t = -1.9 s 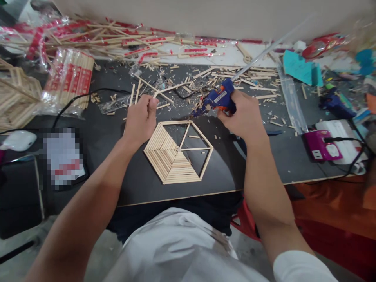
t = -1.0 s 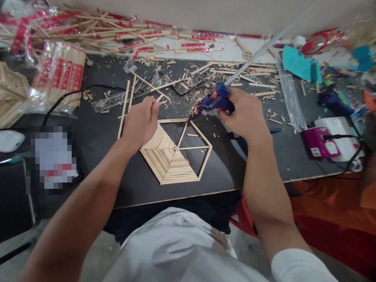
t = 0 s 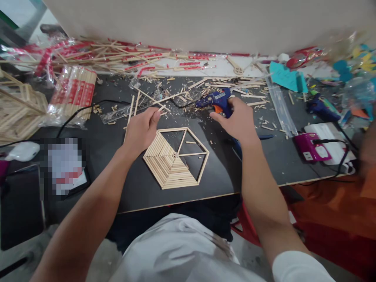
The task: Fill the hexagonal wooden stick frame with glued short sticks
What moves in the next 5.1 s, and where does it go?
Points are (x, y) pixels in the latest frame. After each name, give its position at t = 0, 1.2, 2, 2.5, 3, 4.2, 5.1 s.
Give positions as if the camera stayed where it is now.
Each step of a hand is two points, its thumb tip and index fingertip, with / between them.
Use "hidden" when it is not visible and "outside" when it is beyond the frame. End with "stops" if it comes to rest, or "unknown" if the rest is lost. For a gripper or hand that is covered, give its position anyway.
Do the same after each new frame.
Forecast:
blue hot glue gun: (217, 99) (212, 107) stops
short wooden stick: (160, 110) (172, 129) stops
left hand: (159, 113)/(161, 116) (167, 141)/(163, 124) (170, 142)/(170, 133) (170, 140)/(170, 133) (170, 140)/(170, 133) (168, 140)/(162, 134) (168, 141)/(165, 130)
right hand: (210, 115)/(220, 106) (185, 130)/(188, 133) (185, 131)/(184, 132) (186, 131)/(185, 130) stops

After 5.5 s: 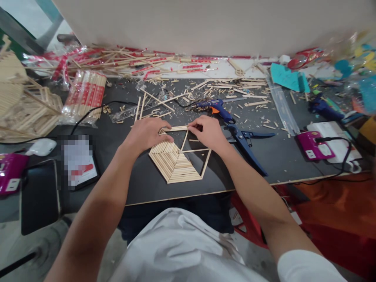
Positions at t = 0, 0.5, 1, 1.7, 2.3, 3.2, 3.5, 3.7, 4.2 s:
left hand: (173, 139)/(170, 129) (174, 137)/(168, 128) (174, 138)/(170, 128) (170, 140)/(164, 133) (172, 141)/(166, 132) (174, 128)/(173, 128) (175, 129)/(174, 128) (176, 131)/(178, 130) (176, 130)/(178, 131)
right hand: (188, 128)/(187, 128) (188, 128)/(188, 130) (189, 128)/(188, 130) (174, 129)/(173, 132) (174, 129)/(173, 131) (188, 128)/(185, 129) (187, 127)/(184, 129) (196, 119)/(193, 119) (209, 114)/(218, 106)

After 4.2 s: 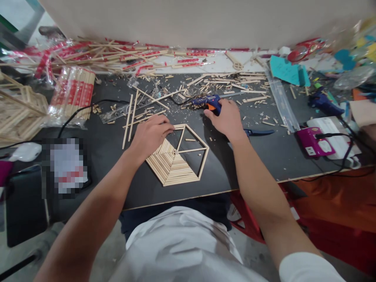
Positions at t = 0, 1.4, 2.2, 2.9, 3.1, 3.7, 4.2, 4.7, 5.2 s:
blue hot glue gun: (210, 103) (201, 105) (204, 106) (210, 100) (212, 101) (214, 104) stops
right hand: (206, 112)/(215, 103) (206, 117)/(204, 114) (207, 115)/(208, 115) (210, 114)/(213, 106) (210, 113)/(216, 104) (183, 130)/(182, 126) (184, 129)/(184, 127) (184, 129)/(183, 127) (184, 128)/(182, 124)

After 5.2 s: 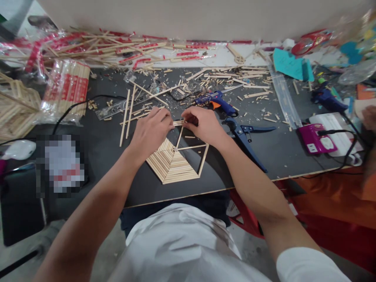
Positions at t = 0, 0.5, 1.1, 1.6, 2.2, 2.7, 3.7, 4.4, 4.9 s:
left hand: (173, 125)/(171, 126) (173, 124)/(172, 124) (173, 123)/(171, 125) (155, 116)/(157, 117) (173, 127)/(171, 124) stops
right hand: (183, 125)/(181, 120) (183, 125)/(181, 120) (180, 125)/(182, 120) (184, 123)/(182, 122) (184, 124)/(181, 122) (182, 125)/(181, 123) (189, 123)/(182, 127) (192, 119)/(189, 123) (182, 124)/(180, 123)

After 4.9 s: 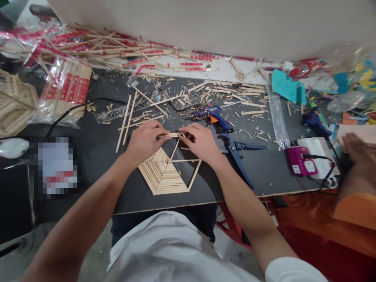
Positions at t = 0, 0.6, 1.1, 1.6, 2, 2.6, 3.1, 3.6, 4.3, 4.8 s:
left hand: (172, 135)/(170, 134) (171, 136)/(170, 133) (171, 137)/(170, 135) (152, 120)/(154, 120) (155, 127)/(157, 127) (141, 120)/(144, 119) (125, 114)/(128, 111) (127, 118)/(125, 117) (133, 117)/(136, 114) (151, 104)/(153, 103)
right hand: (181, 136)/(178, 133) (183, 134)/(179, 136) (187, 129)/(187, 132) (193, 130)/(185, 131) (188, 130)/(185, 131) (192, 131)/(183, 131) (192, 126)/(189, 126) (189, 128)/(186, 128) stops

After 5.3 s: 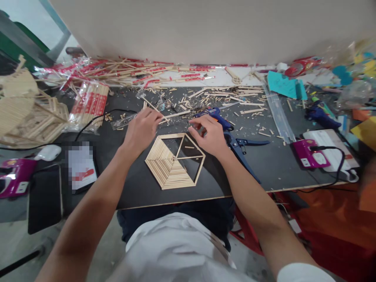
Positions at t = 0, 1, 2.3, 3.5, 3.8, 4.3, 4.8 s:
long wooden stick: (172, 116) (172, 135) (173, 136) (171, 135) (172, 135) (174, 135) (178, 135)
left hand: (159, 118)/(162, 119) (158, 133)/(161, 133) (164, 138)/(162, 138) (156, 131)/(158, 129) (158, 133)/(160, 132) (164, 134)/(165, 136) (171, 141)/(172, 145)
right hand: (190, 128)/(188, 124) (184, 137)/(184, 138) (184, 138)/(183, 138) (185, 135)/(187, 137) (185, 136)/(186, 139) (186, 133)/(185, 135) (181, 136)/(181, 133)

